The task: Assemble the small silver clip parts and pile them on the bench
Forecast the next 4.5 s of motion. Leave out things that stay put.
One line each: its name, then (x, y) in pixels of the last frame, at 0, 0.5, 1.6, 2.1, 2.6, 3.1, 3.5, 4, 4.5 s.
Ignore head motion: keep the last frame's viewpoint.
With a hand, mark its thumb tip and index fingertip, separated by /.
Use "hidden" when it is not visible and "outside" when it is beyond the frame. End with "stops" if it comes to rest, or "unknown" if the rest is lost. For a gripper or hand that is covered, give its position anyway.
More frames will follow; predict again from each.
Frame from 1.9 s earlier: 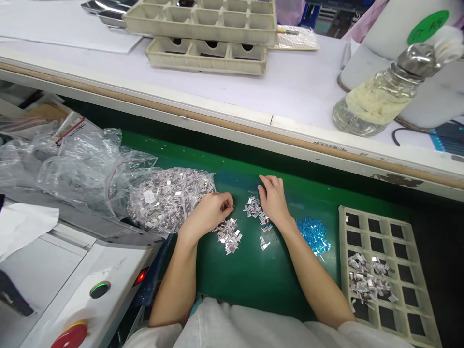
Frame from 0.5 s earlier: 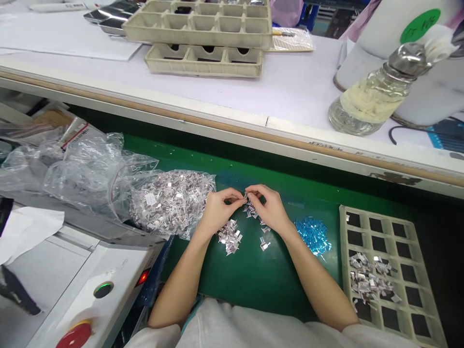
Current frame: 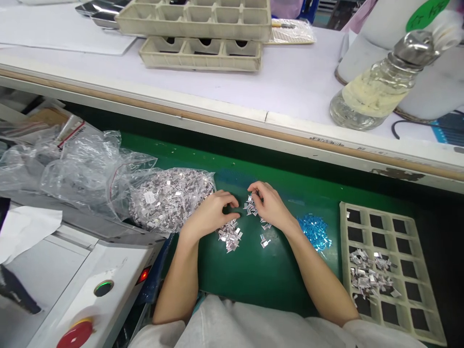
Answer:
left hand: (240, 214)/(240, 211) (233, 216)/(234, 221) (246, 192)/(238, 193) (247, 194)/(240, 195) (239, 208)/(237, 202) (230, 214)/(230, 219) (239, 202)/(239, 199) (243, 198)/(238, 192) (243, 198)/(237, 193)
right hand: (255, 195)/(247, 193) (259, 184)/(256, 177) (249, 190)/(246, 189) (249, 189)/(246, 190) (250, 198)/(249, 195) (256, 182)/(254, 178) (255, 181)/(251, 181) (245, 194)/(242, 196) (245, 193)/(241, 196)

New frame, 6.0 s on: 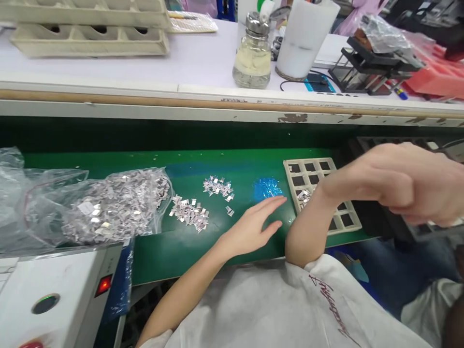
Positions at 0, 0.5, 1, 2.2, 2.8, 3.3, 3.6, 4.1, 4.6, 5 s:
left hand: (280, 222)/(291, 200) (296, 246)/(301, 247) (263, 226)/(270, 220) (194, 200)/(197, 201) (187, 204)/(191, 204) (197, 167)/(196, 168) (203, 166)/(198, 168) (203, 171)/(201, 168) (202, 173)/(201, 171) (202, 173)/(199, 174)

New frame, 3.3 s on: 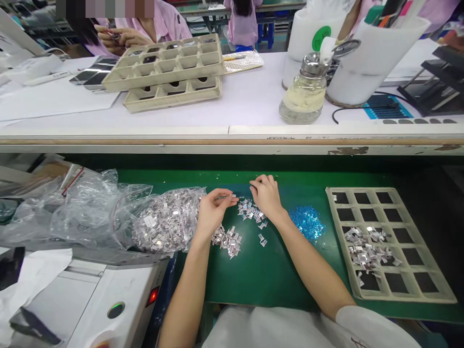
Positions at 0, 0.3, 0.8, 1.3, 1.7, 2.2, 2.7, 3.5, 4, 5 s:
left hand: (235, 194)/(233, 194) (239, 193)/(235, 193) (239, 197)/(237, 194) (237, 197)/(237, 196) (238, 198)/(234, 198) (236, 199)/(238, 200) (240, 198)/(240, 198) (233, 225)/(232, 222) (233, 227)/(232, 230) (231, 199)/(234, 205)
right hand: (252, 186)/(249, 185) (255, 184)/(250, 186) (242, 188)/(241, 190) (241, 192)/(236, 193) (240, 192)/(235, 194) (241, 192)/(236, 194) (241, 193)/(238, 191) (250, 194)/(241, 194) (252, 199)/(244, 200) (251, 184)/(247, 185)

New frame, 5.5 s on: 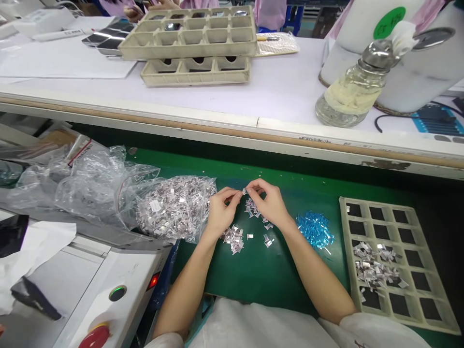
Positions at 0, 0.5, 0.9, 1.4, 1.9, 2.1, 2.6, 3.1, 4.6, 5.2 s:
small silver clip: (244, 191) (245, 192) (249, 199) (252, 203) hidden hidden hidden hidden hidden hidden
small silver clip: (250, 236) (250, 236) (250, 236) (249, 221) (247, 206) (242, 196) (239, 191) (243, 197) (244, 196) hidden
left hand: (243, 193)/(245, 197) (242, 194)/(246, 198) (246, 204)/(245, 208) (248, 236)/(248, 240) (253, 207)/(244, 207) (248, 199)/(242, 198) (242, 192)/(238, 191) (244, 194)/(242, 193) (245, 199)/(243, 195) (242, 231)/(243, 237)
right hand: (249, 189)/(247, 191) (248, 190)/(245, 190) (253, 196)/(249, 190) (258, 202)/(254, 196) (262, 184)/(257, 185) (263, 185)/(258, 185) (257, 195)/(252, 197) (261, 182)/(256, 180) (248, 196)/(241, 191) (257, 186)/(254, 184)

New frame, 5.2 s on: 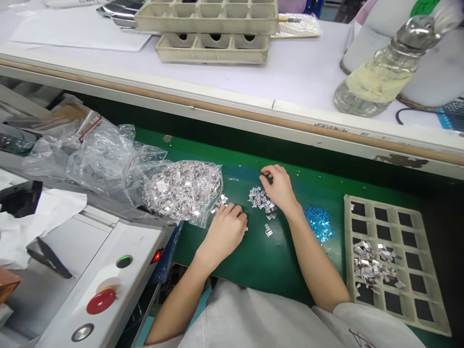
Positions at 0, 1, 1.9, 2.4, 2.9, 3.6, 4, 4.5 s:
small silver clip: hidden (240, 199) (243, 202) (253, 195) hidden hidden hidden hidden
left hand: (244, 219)/(245, 225) (242, 202)/(240, 200) (242, 210)/(242, 203) (239, 218)/(244, 223) (241, 213)/(247, 210) (241, 206)/(235, 203) stops
right hand: (263, 177)/(260, 174) (247, 191)/(244, 194) (247, 200)/(240, 196) (257, 195)/(251, 191) (260, 171)/(256, 167) (249, 186)/(248, 188) (238, 200)/(235, 201) (242, 196)/(234, 196)

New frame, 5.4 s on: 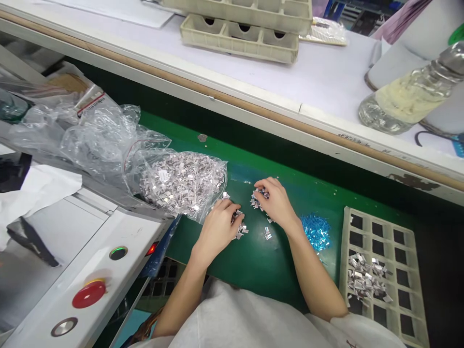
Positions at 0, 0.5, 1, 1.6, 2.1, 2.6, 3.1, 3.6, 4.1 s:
small silver clip: hidden hidden (238, 199) (241, 197) (249, 202) hidden hidden hidden hidden
small silver clip: hidden hidden hidden hidden hidden hidden (247, 212) (244, 202) (244, 202)
left hand: (240, 213)/(244, 209) (239, 210)/(240, 214) (239, 202)/(236, 200) (241, 202)/(238, 200) (242, 213)/(243, 208) (244, 221)/(246, 225) (246, 214)/(249, 213) (244, 206)/(241, 202) (244, 206)/(241, 205)
right hand: (258, 191)/(254, 189) (260, 176)/(257, 169) (258, 182)/(255, 182) (244, 195)/(240, 198) (253, 198)/(248, 195) (262, 178)/(258, 171) (260, 175)/(256, 175) (247, 199)/(244, 203) (247, 199)/(241, 199)

